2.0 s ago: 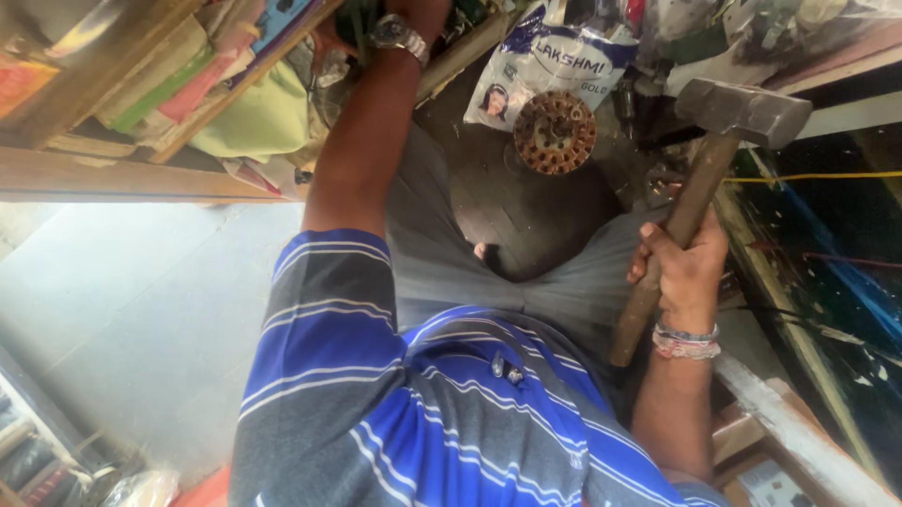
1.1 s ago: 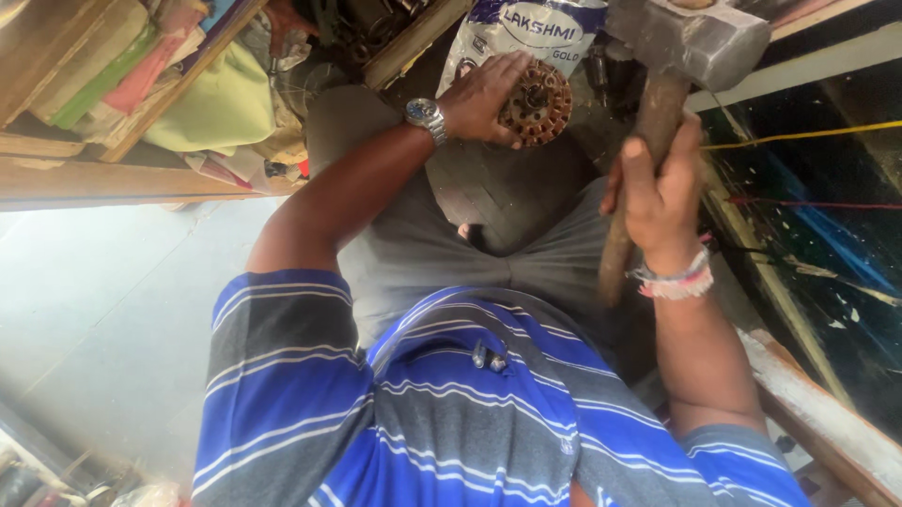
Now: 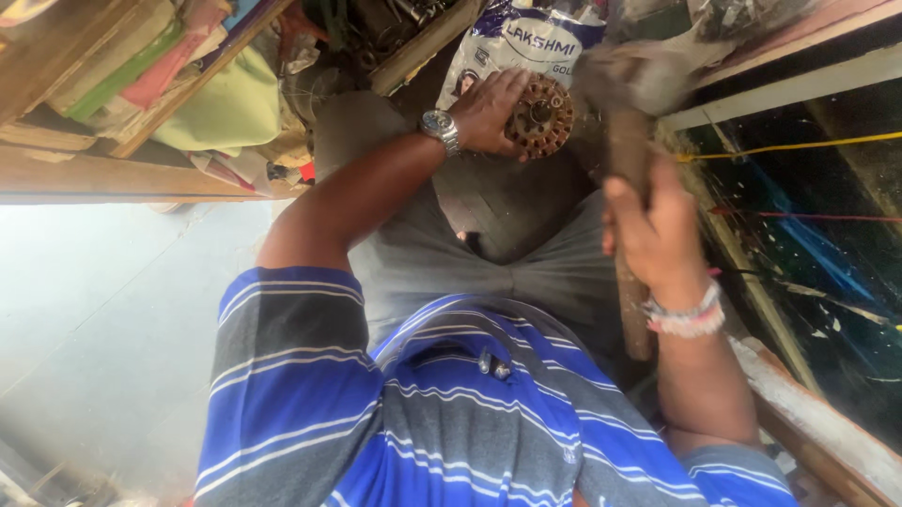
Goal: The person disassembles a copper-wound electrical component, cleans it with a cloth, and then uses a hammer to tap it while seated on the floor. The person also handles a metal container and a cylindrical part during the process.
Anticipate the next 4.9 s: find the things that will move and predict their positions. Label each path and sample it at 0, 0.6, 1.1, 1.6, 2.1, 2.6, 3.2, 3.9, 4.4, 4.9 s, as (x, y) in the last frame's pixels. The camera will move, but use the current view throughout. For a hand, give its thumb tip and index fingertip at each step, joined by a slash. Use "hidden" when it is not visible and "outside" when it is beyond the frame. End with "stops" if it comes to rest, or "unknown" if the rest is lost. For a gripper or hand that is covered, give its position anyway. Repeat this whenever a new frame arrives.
wooden-handled hammer: (630, 162) (680, 154) (709, 137) (680, 143) (682, 144) (661, 149) (692, 150) (581, 163) (582, 166) (589, 160)
right hand: (617, 182)/(627, 154) (649, 178)/(665, 141) (681, 173)/(687, 144) (658, 174)/(660, 148) (659, 178)/(664, 155) (644, 177)/(648, 159) (661, 178)/(662, 155) (574, 168)/(587, 168) (591, 174)/(593, 172) (598, 163)/(605, 157)

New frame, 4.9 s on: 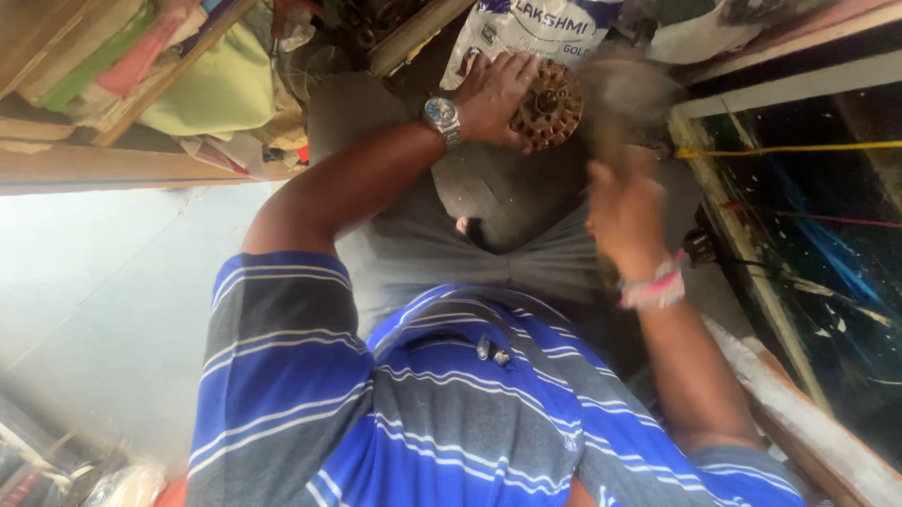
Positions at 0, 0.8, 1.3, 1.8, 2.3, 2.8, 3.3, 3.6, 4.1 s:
wooden-handled hammer: (610, 162) (684, 153) (669, 150) (648, 167) (626, 172) (616, 169) (623, 172) (595, 175) (587, 185)
left hand: (523, 154)/(534, 61) (519, 149)/(529, 55) (514, 147)/(531, 51) (478, 136)/(498, 61) (476, 121)/(480, 82) (461, 116)/(465, 96) (460, 108)/(458, 102) (460, 111)/(456, 104) (503, 81)/(499, 78)
right hand: (620, 166)/(627, 159) (664, 184)/(662, 175) (650, 184)/(654, 172) (637, 185)/(641, 182) (615, 188)/(621, 173) (608, 184)/(613, 174) (610, 189)/(617, 179) (587, 181)/(598, 179) (576, 182)/(589, 188)

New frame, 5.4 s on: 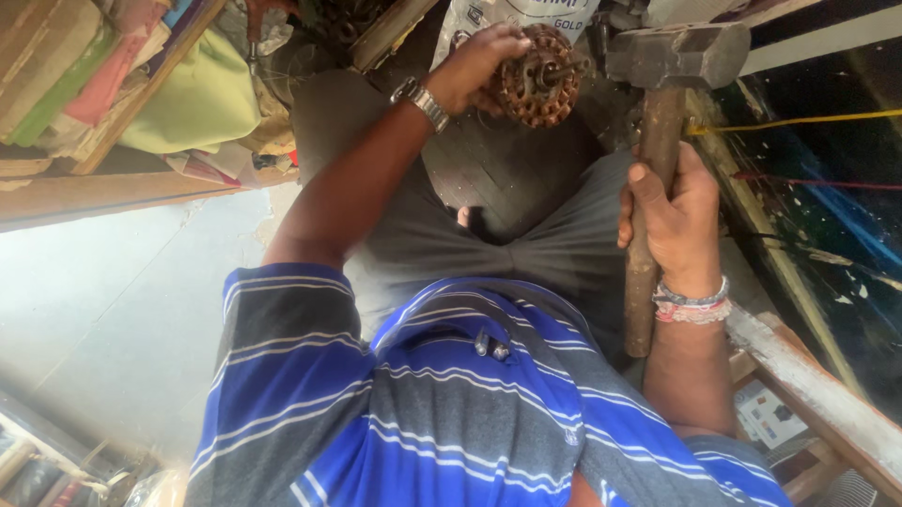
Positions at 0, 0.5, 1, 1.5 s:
wooden-handled hammer: (658, 148) (752, 209) (690, 153) (652, 154)
round copper-wound stator: (538, 76) (546, 49) (526, 28) (517, 1)
left hand: (522, 45)/(525, 37) (511, 33)/(520, 13) (495, 25)/outside (477, 2)/outside
right hand: (635, 166)/(637, 157) (713, 230)/(714, 186) (653, 183)/(659, 160) (623, 179)/(622, 166)

